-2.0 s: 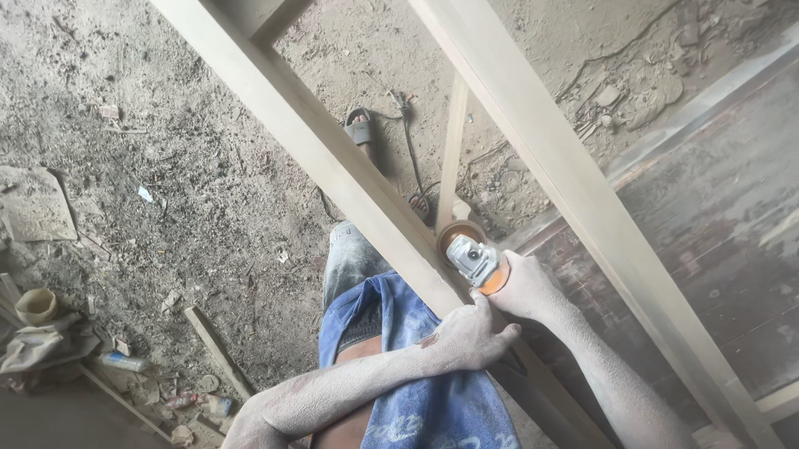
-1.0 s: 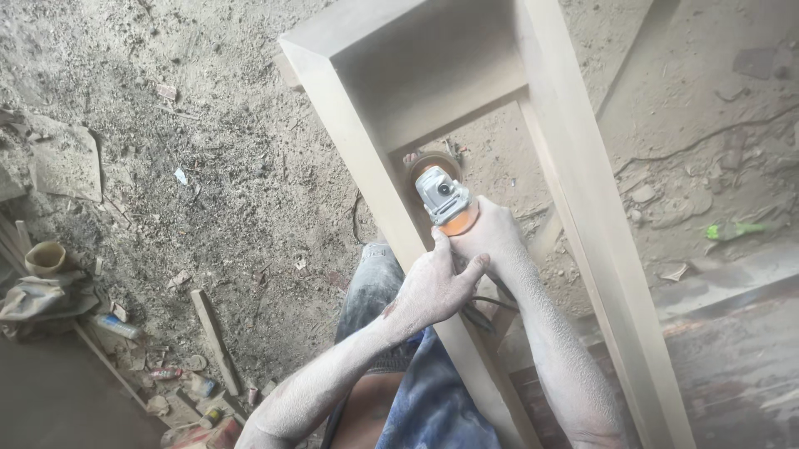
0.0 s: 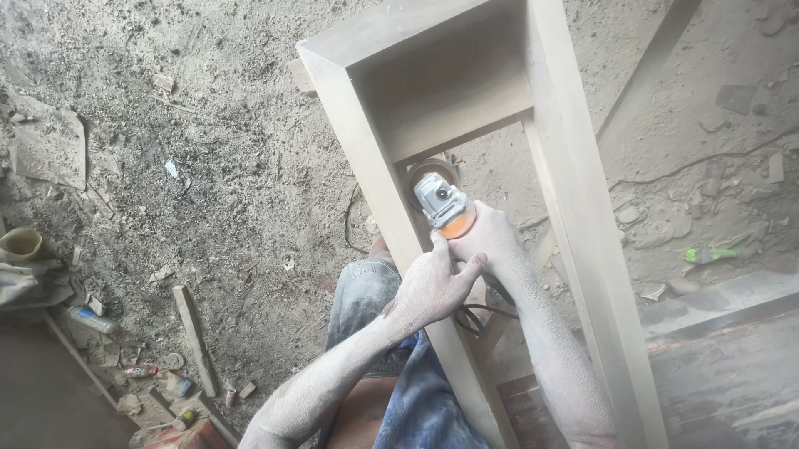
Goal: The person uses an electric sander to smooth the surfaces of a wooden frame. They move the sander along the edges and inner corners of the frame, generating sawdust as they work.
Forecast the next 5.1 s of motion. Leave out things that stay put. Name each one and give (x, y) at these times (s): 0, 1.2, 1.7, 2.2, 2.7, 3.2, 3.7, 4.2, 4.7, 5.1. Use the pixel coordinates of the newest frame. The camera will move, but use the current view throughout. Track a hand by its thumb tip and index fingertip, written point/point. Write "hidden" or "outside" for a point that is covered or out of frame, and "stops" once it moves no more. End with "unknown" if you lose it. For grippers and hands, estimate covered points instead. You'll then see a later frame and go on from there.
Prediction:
orange and silver electric sander: (456, 221) (461, 239) (464, 220) (455, 212) (461, 211) (464, 209) (466, 207) (462, 206) (486, 198) (502, 194)
left hand: (483, 258)/(432, 236) (483, 278)/(435, 257) (453, 227)/(447, 244) (445, 211)/(432, 239) (450, 209)/(438, 237) (452, 206)/(442, 239) (457, 202)/(445, 236) (450, 204)/(439, 236) (475, 193)/(460, 227) (490, 190)/(473, 218)
right hand: (439, 240)/(462, 225) (439, 254)/(462, 239) (451, 233)/(467, 223) (441, 227)/(461, 221) (445, 218)/(464, 216) (449, 215)/(469, 214) (453, 209)/(469, 215) (448, 214)/(466, 214) (474, 204)/(487, 210) (487, 200)/(501, 204)

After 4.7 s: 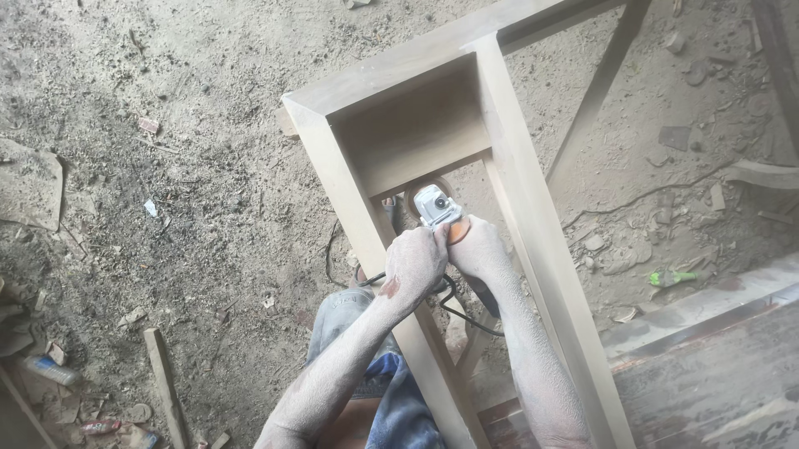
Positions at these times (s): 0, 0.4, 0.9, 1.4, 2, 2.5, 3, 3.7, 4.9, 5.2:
orange and silver electric sander: (454, 227) (468, 223) (487, 216) (464, 224) (487, 217) (492, 215) (493, 213) (473, 221) (430, 238) (443, 241)
left hand: (443, 222)/(433, 254) (456, 220)/(444, 246) (479, 215)/(457, 237) (458, 219)/(442, 241) (481, 211)/(461, 231) (488, 209)/(463, 227) (491, 206)/(470, 223) (467, 214)/(449, 236) (420, 236)/(411, 259) (433, 241)/(422, 262)
right hand: (444, 232)/(457, 239) (455, 229)/(468, 232) (472, 223)/(485, 226) (452, 225)/(467, 230) (464, 228)/(485, 228) (472, 221)/(490, 224) (480, 217)/(490, 222) (460, 223)/(470, 231) (418, 246)/(436, 244) (428, 250)/(445, 249)

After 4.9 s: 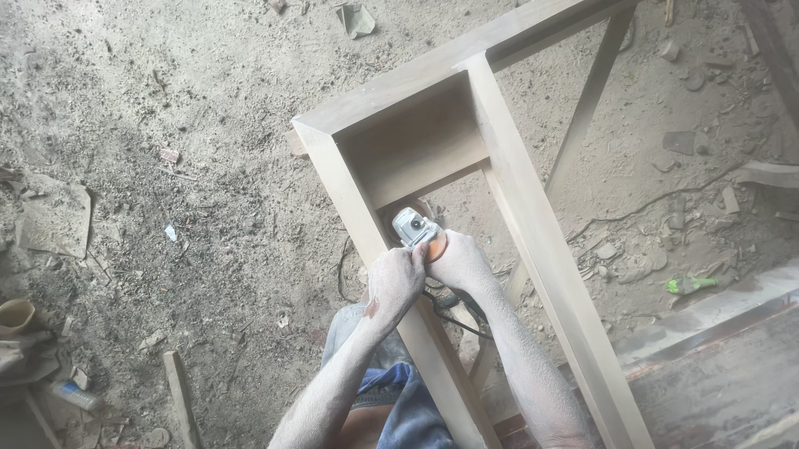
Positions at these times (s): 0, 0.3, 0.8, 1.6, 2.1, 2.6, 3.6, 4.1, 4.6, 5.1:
orange and silver electric sander: (433, 246) (445, 248) (440, 256) (433, 250) (439, 260) (448, 279) (544, 439) (529, 401) (513, 377) (480, 306)
left hand: (423, 244)/(416, 267) (436, 248)/(426, 270) (435, 262)/(421, 280) (429, 255)/(416, 276) (435, 266)/(422, 291) (444, 285)/(431, 308) (463, 439)/(453, 423) (417, 376)/(400, 362) (392, 361)/(385, 353) (383, 300)/(367, 315)
right hand: (422, 254)/(439, 252) (432, 258)/(448, 256) (431, 266)/(445, 261) (426, 260)/(442, 258) (433, 270)/(445, 266) (442, 289)/(453, 284) outside/(534, 433) (502, 406)/(522, 385) (485, 386)/(500, 365) (463, 320)/(459, 292)

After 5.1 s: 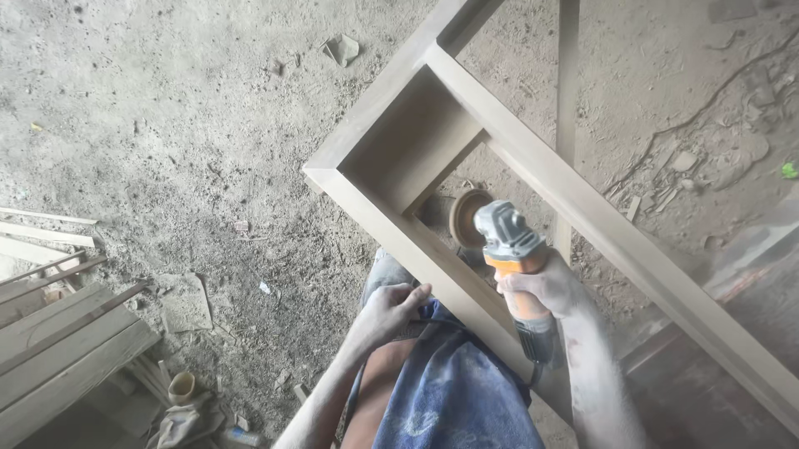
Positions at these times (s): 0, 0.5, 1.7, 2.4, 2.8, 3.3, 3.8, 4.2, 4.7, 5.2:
orange and silver electric sander: (518, 266) (440, 216) (423, 201) (416, 192) (422, 200) (428, 206) (416, 193) (425, 204) (414, 196) (415, 198)
left hand: (427, 288)/(423, 305) (473, 261)/(468, 277) (467, 220)/(462, 251) (459, 206)/(452, 238) (465, 218)/(458, 252) (440, 231)/(432, 265) (408, 197)/(414, 233) (416, 209)/(422, 247) (406, 198)/(413, 234) (405, 199)/(412, 235)
right hand: (506, 283)/(495, 259) (444, 213)/(439, 232) unknown

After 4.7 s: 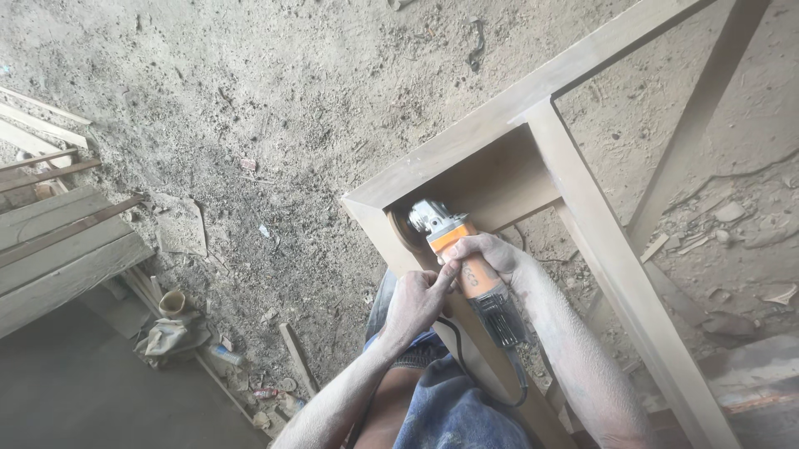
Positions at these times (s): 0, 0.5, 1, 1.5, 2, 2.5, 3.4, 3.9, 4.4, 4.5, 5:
orange and silver electric sander: (462, 253) (462, 254) (482, 277) (464, 258) (482, 279) (499, 304) (470, 267) (463, 262) (522, 293) (519, 291) (510, 290)
left hand: (455, 264)/(451, 294) (454, 264)/(449, 294) (473, 289)/(464, 322) (456, 268)/(451, 296) (475, 290)/(466, 319) (493, 313)/(479, 338) (464, 280)/(458, 306) (459, 276)/(451, 303) (479, 321)/(462, 332) (473, 326)/(459, 333) (504, 296)/(485, 280)
right hand: (457, 251)/(443, 253) (456, 255)/(442, 257) (473, 277)/(461, 280) (457, 256)/(445, 259) (474, 279)/(459, 277) (489, 305)/(474, 299) (465, 265)/(450, 266) (459, 264)/(445, 263) (501, 311)/(503, 290) (496, 305)/(508, 288) (492, 308)/(531, 293)

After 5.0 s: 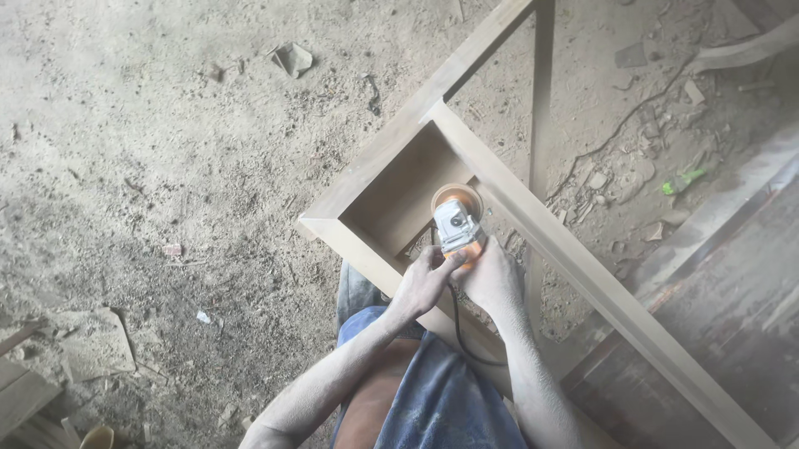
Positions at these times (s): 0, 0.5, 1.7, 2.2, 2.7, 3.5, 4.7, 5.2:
orange and silver electric sander: (466, 251) (494, 263) (511, 261) (510, 255) (536, 279) (509, 249) (506, 245) (513, 250)
left hand: (462, 251)/(444, 253) (502, 249)/(497, 252) (512, 245)/(498, 241) (511, 239)/(510, 234) (537, 264)/(518, 260) (508, 232)/(494, 230) (505, 228)/(494, 227) (511, 232)/(493, 233)
right hand: (456, 270)/(482, 250) (489, 282)/(517, 255) (509, 288)/(531, 250) (508, 283)/(528, 242) (532, 304)/(551, 265) (505, 275)/(525, 238) (503, 273)/(522, 234) (510, 278)/(527, 237)

